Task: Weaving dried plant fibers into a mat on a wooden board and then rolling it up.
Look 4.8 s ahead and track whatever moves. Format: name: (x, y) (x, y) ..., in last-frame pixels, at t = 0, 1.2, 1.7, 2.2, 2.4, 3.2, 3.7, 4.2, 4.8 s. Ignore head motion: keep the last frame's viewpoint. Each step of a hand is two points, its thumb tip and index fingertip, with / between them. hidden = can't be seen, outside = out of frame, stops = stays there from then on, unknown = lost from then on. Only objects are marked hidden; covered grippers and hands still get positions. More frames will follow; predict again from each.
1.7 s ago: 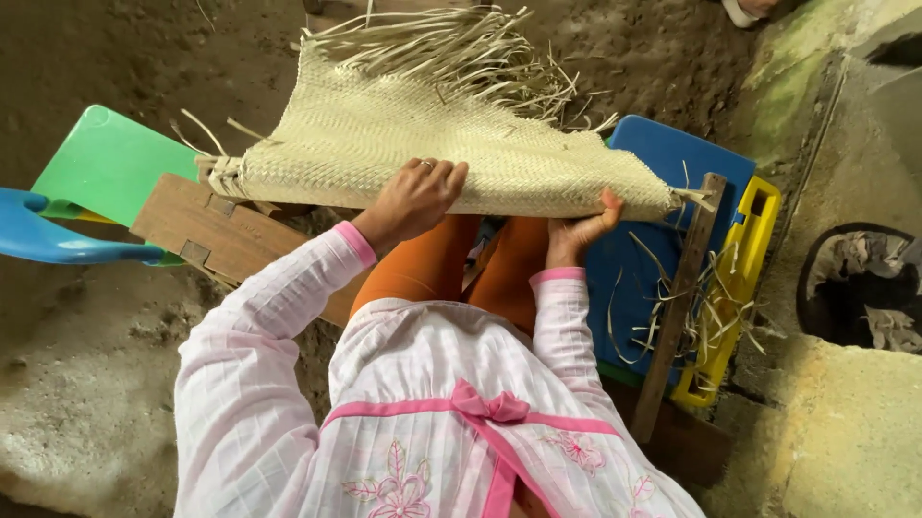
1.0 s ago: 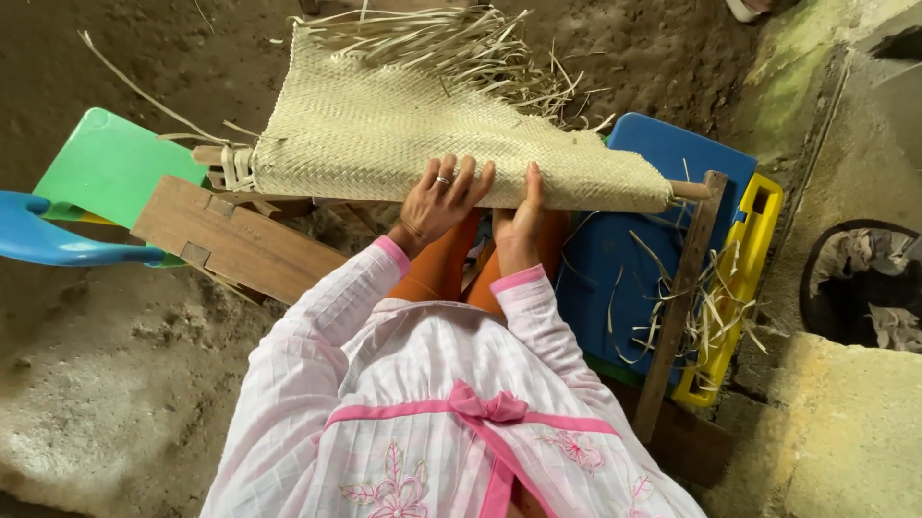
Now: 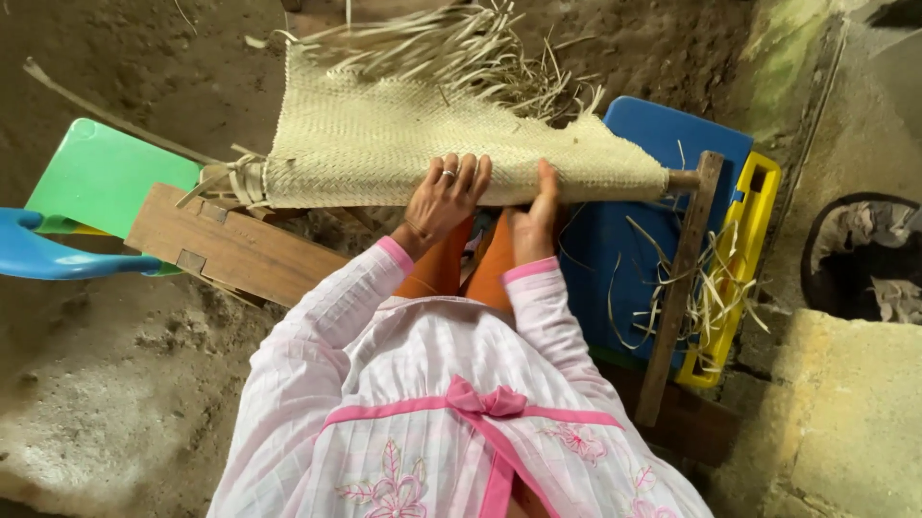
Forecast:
woven straw mat on a wooden slat: (439, 151) (410, 157) (430, 159) (417, 156) (425, 153) (459, 162) (432, 164) (418, 156) (433, 168)
left hand: (472, 175)/(484, 157) (453, 185)/(465, 169) (396, 169)/(405, 154) (400, 168)/(406, 156) (409, 171)/(414, 161) (446, 178)/(461, 156) (431, 182)/(449, 167) (436, 186)/(455, 166) (421, 179)/(427, 159)
right hand: (552, 158)/(543, 166) (517, 173)/(505, 174) (509, 169)/(525, 156) (548, 156)/(536, 167) (563, 166)/(554, 175) (549, 168)/(546, 160) (633, 182)/(608, 163) (584, 171)/(578, 164) (610, 197)/(611, 162)

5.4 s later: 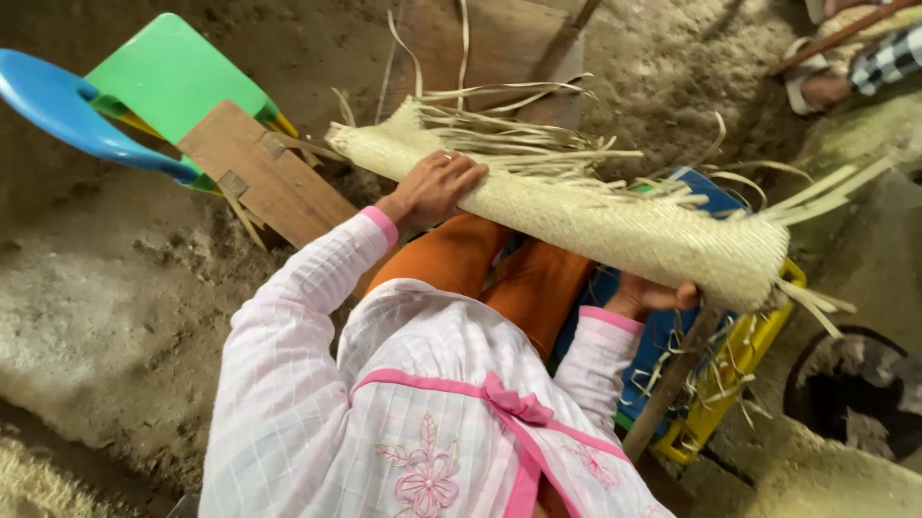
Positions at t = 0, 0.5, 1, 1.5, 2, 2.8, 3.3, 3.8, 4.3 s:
woven straw mat on a wooden slat: (555, 204) (525, 172) (538, 167) (546, 184) (564, 207) (584, 188) (592, 191) (600, 193) (567, 219)
left hand: (477, 197)/(486, 164) (483, 163)/(495, 154) (467, 172)/(502, 137) (573, 231)/(602, 213) (479, 168)/(485, 154) (551, 171)/(562, 156) (544, 180)/(554, 169) (529, 180)/(542, 164) (474, 234)/(507, 193)
right hand: (694, 285)/(715, 237) (694, 228)/(683, 219) (695, 245)/(686, 236) (721, 280)/(720, 259) (726, 296)/(733, 259) (627, 261)/(642, 266) (637, 207)/(626, 201) (617, 204)/(616, 196) (706, 260)/(671, 242)

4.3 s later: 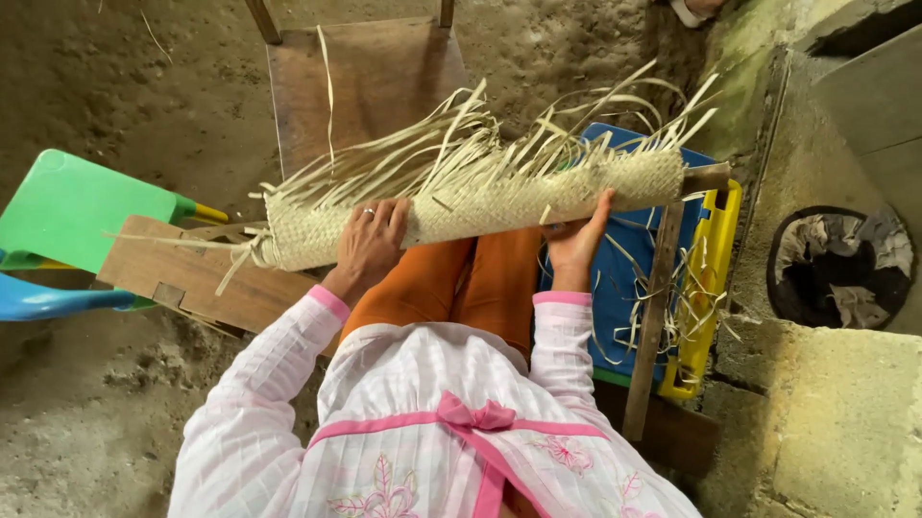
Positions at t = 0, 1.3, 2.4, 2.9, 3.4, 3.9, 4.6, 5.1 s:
woven straw mat on a wooden slat: (475, 201) (500, 19) (440, 177) (421, 189) (418, 183) (416, 183) (405, 183) (407, 182)
flat dark wooden stick: (655, 309) (655, 309) (655, 309) (655, 309) (655, 309) (655, 309) (668, 283) (670, 287)
right hand: (615, 191)/(585, 185) (687, 33)/(685, 16) (540, 165)/(524, 165) (506, 173)/(494, 193) (449, 209)/(439, 217) (437, 196)/(433, 213) (664, 298)/(668, 293) (649, 283)/(672, 287)

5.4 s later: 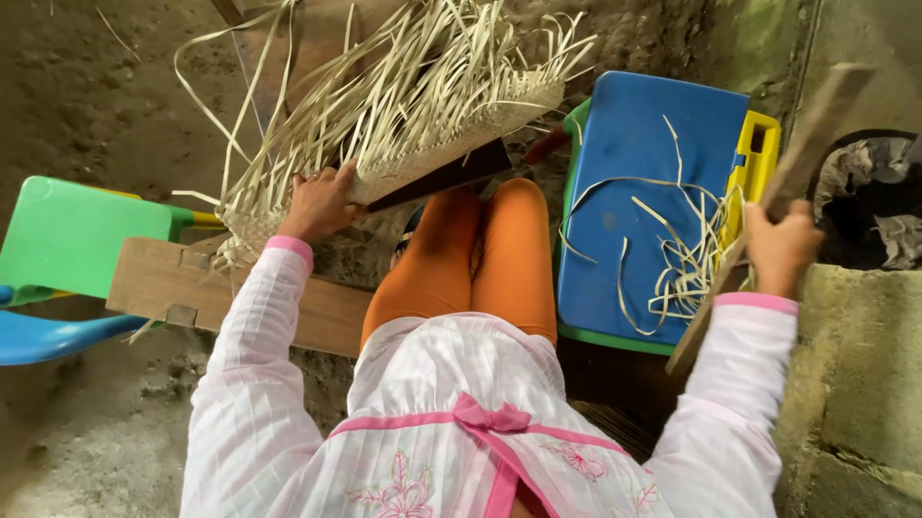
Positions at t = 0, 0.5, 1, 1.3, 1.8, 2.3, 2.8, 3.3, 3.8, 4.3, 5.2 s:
woven straw mat on a wooden slat: (403, 151) (401, 141) (407, 136) (409, 135) (411, 140) (403, 138) (392, 133) (399, 133) (394, 137) (407, 124) (406, 124)
flat dark wooden stick: (766, 216) (615, 206) (453, 196) (423, 190) (432, 177) (417, 172) stops
loose dried fiber strip: hidden hidden hidden (547, 176) (547, 176) (546, 166) (563, 166) hidden hidden hidden hidden
left hand: (368, 210)/(355, 158) (369, 206)/(360, 157) (370, 190)/(371, 147) (368, 189)/(373, 144) (368, 192)/(371, 144) (359, 195)/(362, 140) (376, 208)/(353, 124) (373, 207)/(359, 133) (378, 213)/(360, 140) (374, 185)/(373, 126) (374, 184)/(373, 143)

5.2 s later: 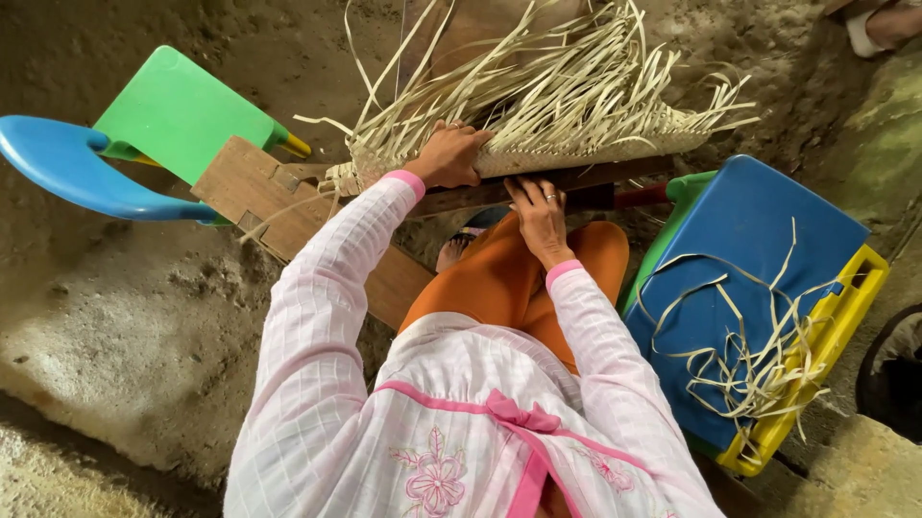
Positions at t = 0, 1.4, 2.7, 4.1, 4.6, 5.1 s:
woven straw mat on a wooden slat: (526, 137) (514, 161) (524, 158) (495, 163) (470, 167) (512, 176)
left hand: (473, 179)/(487, 142) (461, 198)/(481, 155) (475, 198)/(498, 156) (453, 201)/(458, 181) (253, 179)/(247, 178) (353, 198)/(362, 192)
right hand: (511, 203)/(506, 182) (552, 187)/(557, 182) (555, 175)/(565, 182) (520, 202)/(527, 211) (506, 203)/(505, 201) (551, 185)/(563, 198)

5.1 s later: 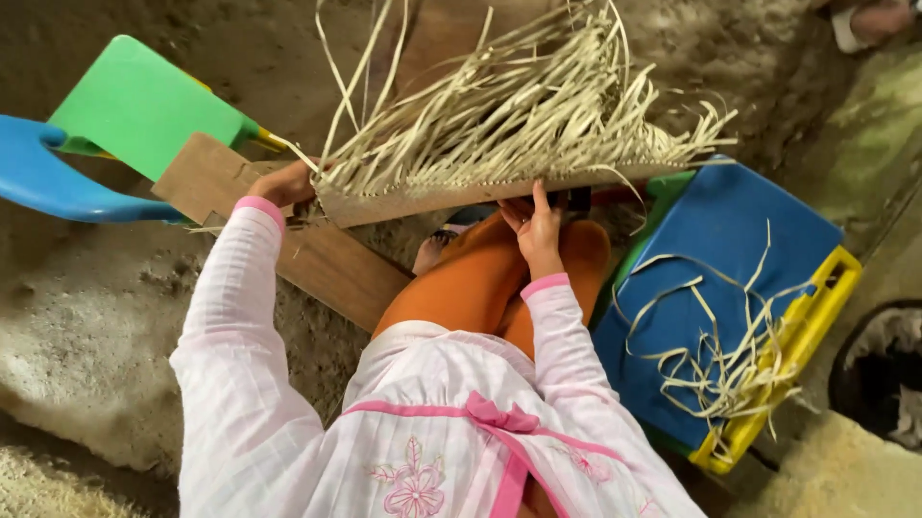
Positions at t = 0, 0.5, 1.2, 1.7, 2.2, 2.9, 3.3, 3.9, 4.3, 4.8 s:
woven straw mat on a wooden slat: (501, 170) (505, 173) (514, 175) (518, 178) (530, 169) (513, 161) (518, 162) (508, 165) (504, 162) (499, 162)
left hand: (338, 188)/(347, 182) (344, 197)/(350, 182) (353, 186)/(361, 181) (368, 175)/(372, 183) (390, 157)/(388, 178) (329, 166)/(338, 157) (364, 178)/(356, 189) (360, 185)/(359, 185) (351, 176)/(344, 177) (169, 91)/(162, 82)
right hand: (540, 180)/(551, 193) (548, 179)/(564, 188) (450, 196)/(461, 202) (463, 193)/(473, 199) (476, 188)/(481, 199) (453, 199)/(453, 199) (400, 169)/(397, 168) (359, 175)/(365, 170) (347, 186)/(354, 167) (352, 190)/(355, 168)

